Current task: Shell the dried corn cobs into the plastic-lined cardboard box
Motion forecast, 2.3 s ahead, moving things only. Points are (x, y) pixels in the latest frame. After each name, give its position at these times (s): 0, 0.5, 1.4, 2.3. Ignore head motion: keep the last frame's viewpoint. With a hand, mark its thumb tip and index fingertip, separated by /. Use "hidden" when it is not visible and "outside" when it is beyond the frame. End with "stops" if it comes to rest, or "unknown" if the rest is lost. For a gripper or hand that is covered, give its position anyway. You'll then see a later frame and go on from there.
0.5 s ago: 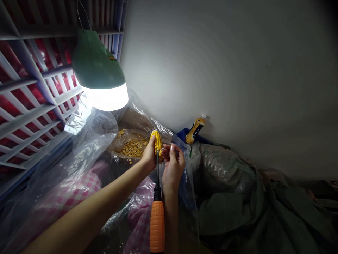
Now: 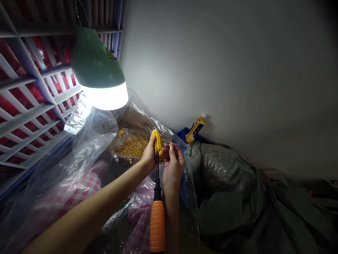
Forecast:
yellow dried corn cob: (156, 140) (157, 140) (155, 140) (134, 119)
orange-handled screwdriver: (158, 208) (158, 208) (155, 208) (145, 178)
right hand: (171, 147)/(171, 145) (170, 148)/(169, 143) (174, 148)/(173, 143) (134, 164)/(135, 157)

